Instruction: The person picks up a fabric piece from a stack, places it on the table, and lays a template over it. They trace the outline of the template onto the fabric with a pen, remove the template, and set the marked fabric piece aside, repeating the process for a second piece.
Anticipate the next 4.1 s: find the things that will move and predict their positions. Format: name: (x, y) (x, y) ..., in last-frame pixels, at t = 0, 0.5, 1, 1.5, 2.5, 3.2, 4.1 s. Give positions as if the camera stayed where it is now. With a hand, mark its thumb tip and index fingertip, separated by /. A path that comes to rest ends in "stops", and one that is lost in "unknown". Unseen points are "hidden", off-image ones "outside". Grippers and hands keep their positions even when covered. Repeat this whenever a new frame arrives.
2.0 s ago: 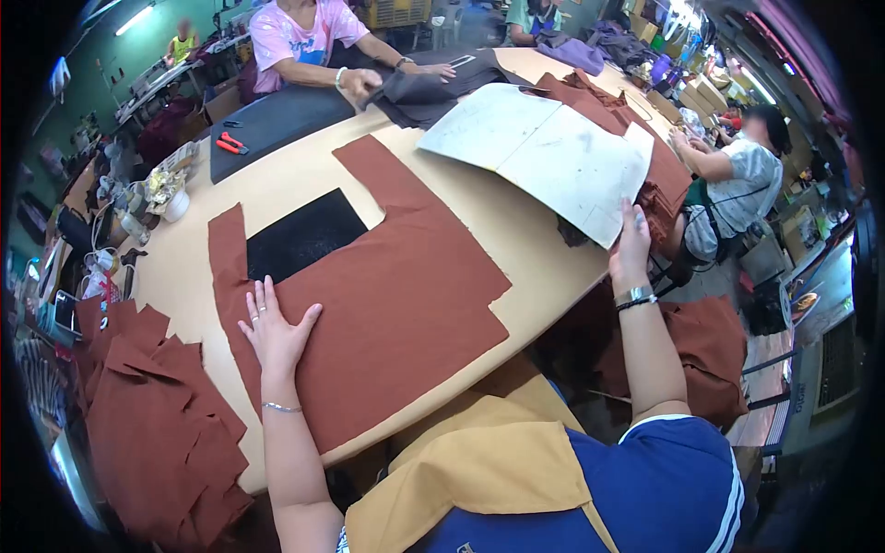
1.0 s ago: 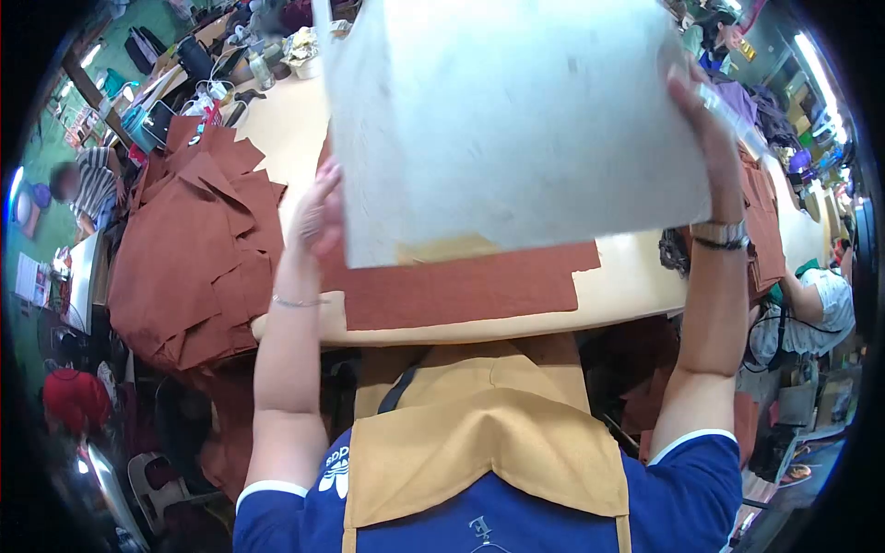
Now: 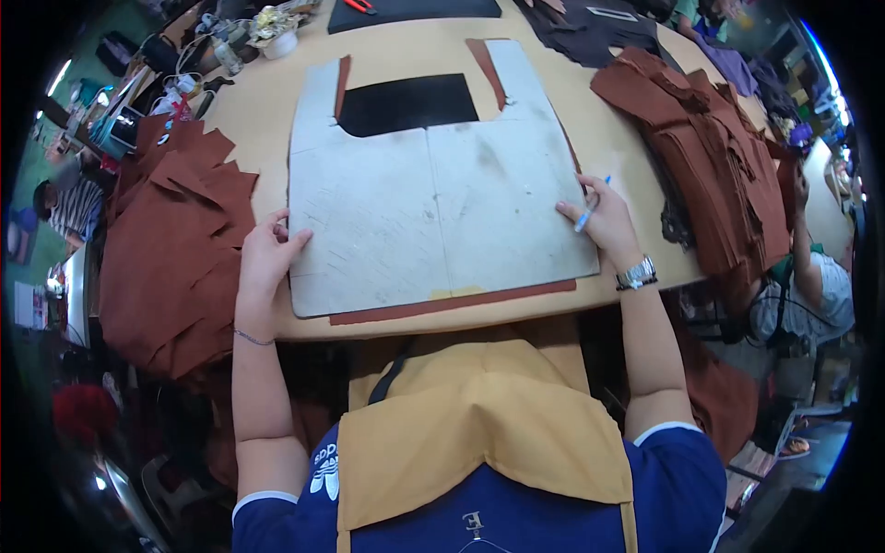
blue ballpoint pen: (592, 205) (605, 219) (610, 212) (608, 208) (506, 115) (466, 117) (367, 105)
left hand: (308, 235)/(289, 213) (304, 232)/(290, 210) (307, 236)/(289, 213) (304, 235)/(289, 211) (413, 171)/(406, 133) (401, 173)/(387, 151) (389, 183)/(345, 142)
right hand: (560, 208)/(580, 182) (580, 206)/(587, 186) (582, 204)/(589, 184) (582, 206)/(589, 189) (473, 119)/(472, 119) (439, 123)/(442, 124) (342, 120)/(346, 121)

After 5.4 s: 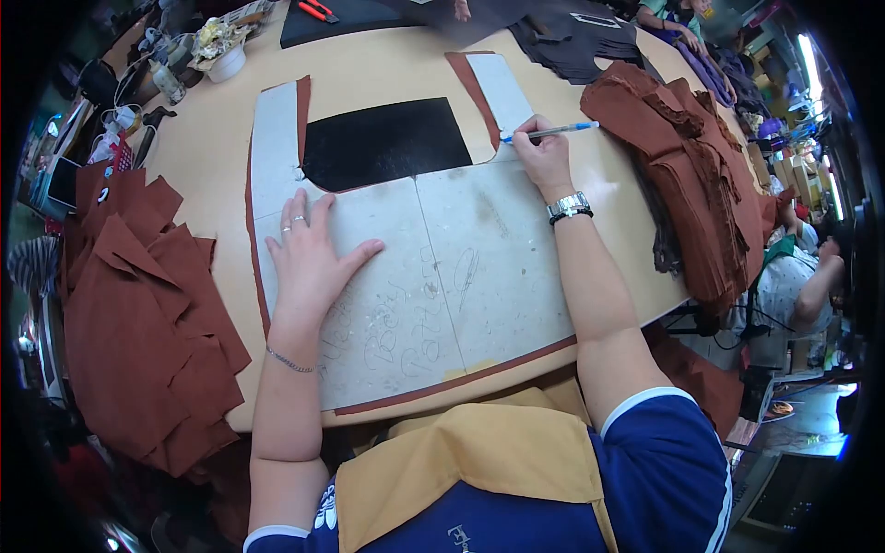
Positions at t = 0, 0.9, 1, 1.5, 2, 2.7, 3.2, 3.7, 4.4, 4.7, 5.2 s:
white pattern template: (436, 263) (460, 284) (456, 277) (694, 165) (681, 171) stops
blue ballpoint pen: (549, 131) (620, 213) (625, 219) (770, 243) (539, 172) (538, 171) (548, 162) (566, 150) (571, 141) stops
rust-brown fabric piece: (456, 383) (456, 383) (456, 383) (456, 383) (470, 259) (481, 257) (488, 264) (419, 255) (193, 368) (270, 491) (286, 501)
left hand: (373, 246)/(324, 199) (417, 292)/(359, 231) (402, 278)/(343, 226) (422, 212)/(396, 192) (494, 145)/(479, 146) (493, 137)/(483, 138) (494, 136)/(480, 134) (298, 237)/(240, 237) (114, 468)/(112, 450) outside (270, 482)/(256, 493)
right hand: (515, 133)/(517, 136) (600, 201)/(599, 187) (611, 202)/(611, 185) (776, 226)/(787, 229) (530, 164)/(536, 147) (531, 162)/(536, 147) (542, 151)/(546, 135) (560, 135)/(560, 127) (564, 131)/(564, 124) stops

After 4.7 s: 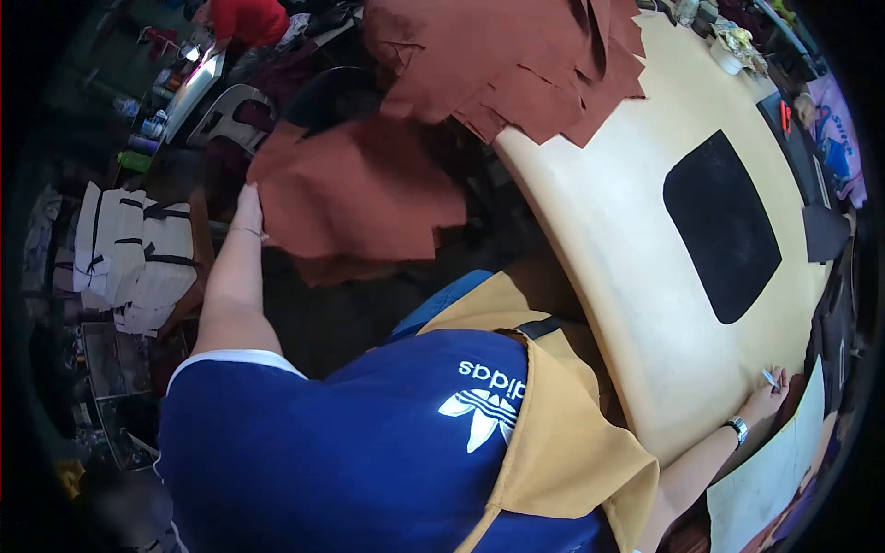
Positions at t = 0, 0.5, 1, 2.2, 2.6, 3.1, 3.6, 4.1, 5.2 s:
white pattern template: (767, 477) (767, 477) (767, 477) (767, 477) (767, 477) (767, 477) (767, 477) (767, 477) (783, 493)
blue ballpoint pen: (770, 377) (771, 382) (772, 384) (757, 259) (786, 343) hidden hidden (736, 408) (742, 545)
rust-brown fabric piece: (359, 194) (364, 210) (377, 202) hidden hidden hidden hidden hidden hidden
rust-brown fabric piece: (498, 62) (498, 62) (498, 62) (566, 26) (684, 173) (715, 293) hidden (741, 262) (611, 348)
left hand: (255, 178)/(260, 174) (389, 190)/(364, 177) (363, 110)/(374, 122) (701, 110)/(705, 107) (665, 181)/(681, 183) (702, 121)/(692, 109) unknown
right hand: (779, 368)/(781, 368) (778, 371)/(780, 372) (777, 371)/(778, 372) (730, 235)/(774, 209) (785, 305)/(800, 299) unknown

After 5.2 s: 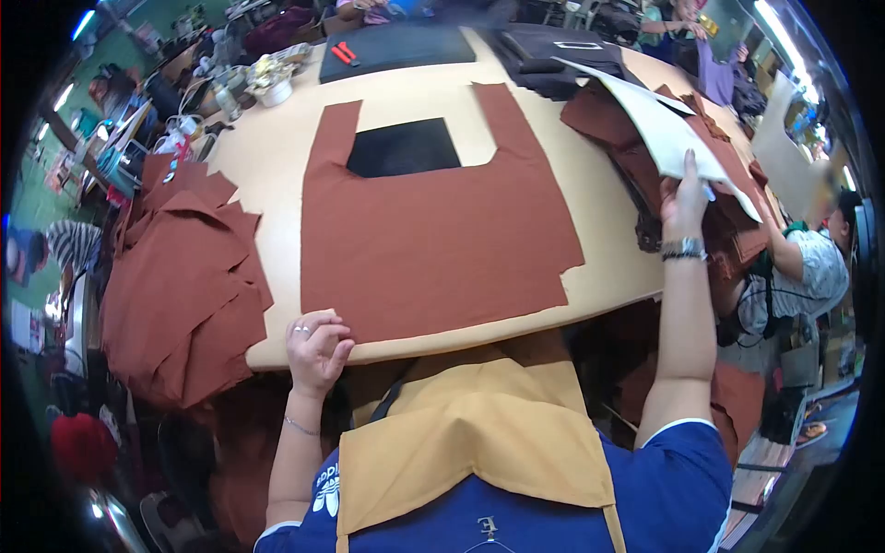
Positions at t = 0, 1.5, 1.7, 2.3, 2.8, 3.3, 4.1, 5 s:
white pattern template: (671, 135) (440, 238) (441, 236) (445, 240) (428, 240) (422, 245) (441, 240) (439, 240)
blue ballpoint pen: (708, 191) (596, 259) (595, 256) (604, 248) (609, 254) (610, 251) (610, 255) (601, 215)
left hand: (354, 338)/(342, 333) (325, 262)/(303, 238) (326, 261)/(303, 238) (322, 260)/(299, 238) (317, 262)/(301, 240) (317, 260)/(302, 239) (313, 260)/(301, 238) (382, 214)/(373, 187)
right hand: (689, 150)/(686, 150) (565, 257)/(575, 230) (565, 256)/(576, 230) (575, 241)/(580, 227) (577, 244)/(582, 226) (578, 245)/(581, 229) (576, 245)/(578, 233) (582, 186)/(562, 184)

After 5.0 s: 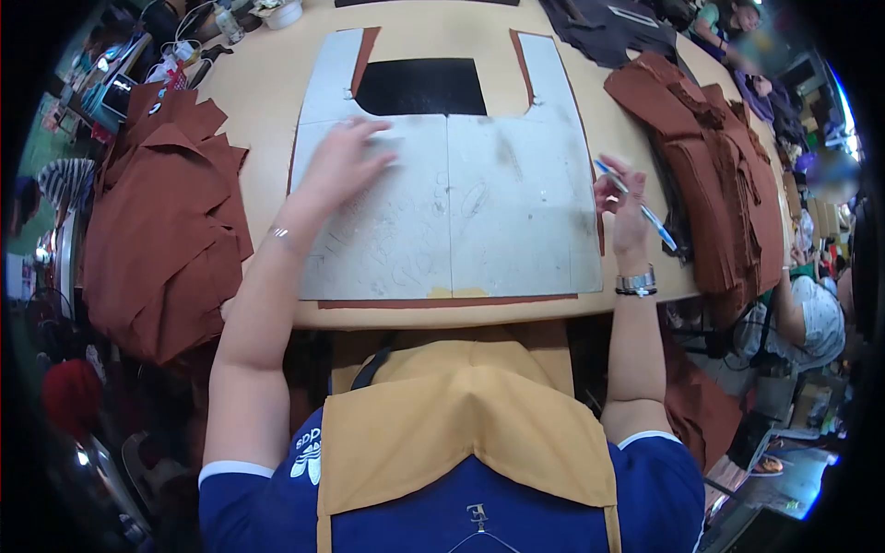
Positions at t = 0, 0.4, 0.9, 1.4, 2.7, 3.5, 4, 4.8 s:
white pattern template: (449, 196) (452, 201) (450, 204) (458, 206) (454, 202) (453, 207) (457, 208) (504, 195)
blue ballpoint pen: (637, 206) (544, 123) (492, 113) (503, 96) (449, 72) (579, 106) (590, 153) (681, 224)
left hand: (387, 158)/(380, 125) (427, 151)/(424, 115) (416, 154)/(403, 131) (407, 160)/(376, 123) (406, 166)/(375, 121) (405, 166)/(373, 122) (404, 177)/(375, 131) (350, 167)/(306, 131)
right hand: (625, 169)/(601, 160) (507, 118)/(503, 111) (459, 117)/(463, 117) (466, 92)/(467, 88) (420, 77)/(421, 78) (550, 103)/(552, 106) (580, 132)/(585, 131) (657, 190)/(658, 176)

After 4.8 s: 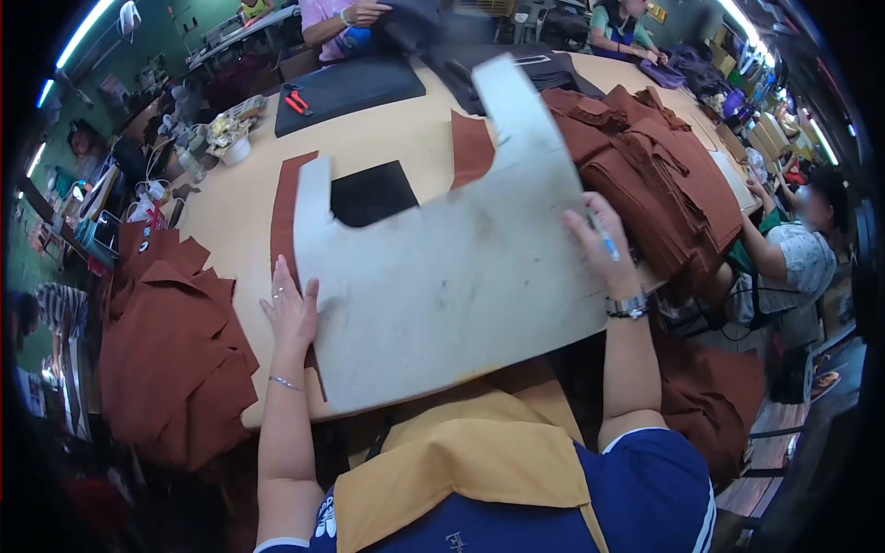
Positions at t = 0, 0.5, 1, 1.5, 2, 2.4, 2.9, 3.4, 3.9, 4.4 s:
white pattern template: (456, 270) (609, 154) (599, 158) stops
blue ballpoint pen: (602, 234) (692, 203) (500, 232) (501, 228) (501, 227) (501, 228) (501, 231) (497, 234) (496, 234) (398, 279)
rust-brown fabric piece: (470, 152) (408, 287) (226, 400) (270, 537) (270, 544) (234, 543) (249, 528) (258, 525) stops
left hand: (321, 281)/(279, 258) (315, 282)/(276, 274) (131, 354)/(131, 343) outside (286, 534)/outside (226, 507)/(230, 500) (256, 470)/(240, 480) (220, 465)/(221, 470) (184, 385)/(173, 370) (261, 295)/(262, 295)
right hand: (569, 216)/(568, 203) (672, 177)/(695, 168) (479, 231)/(478, 214) (478, 229)/(479, 214) (480, 229)/(480, 213) (478, 230)/(481, 215) (479, 228)/(482, 213) (480, 229)/(479, 214) (479, 230)/(480, 216) (377, 298)/(367, 256)

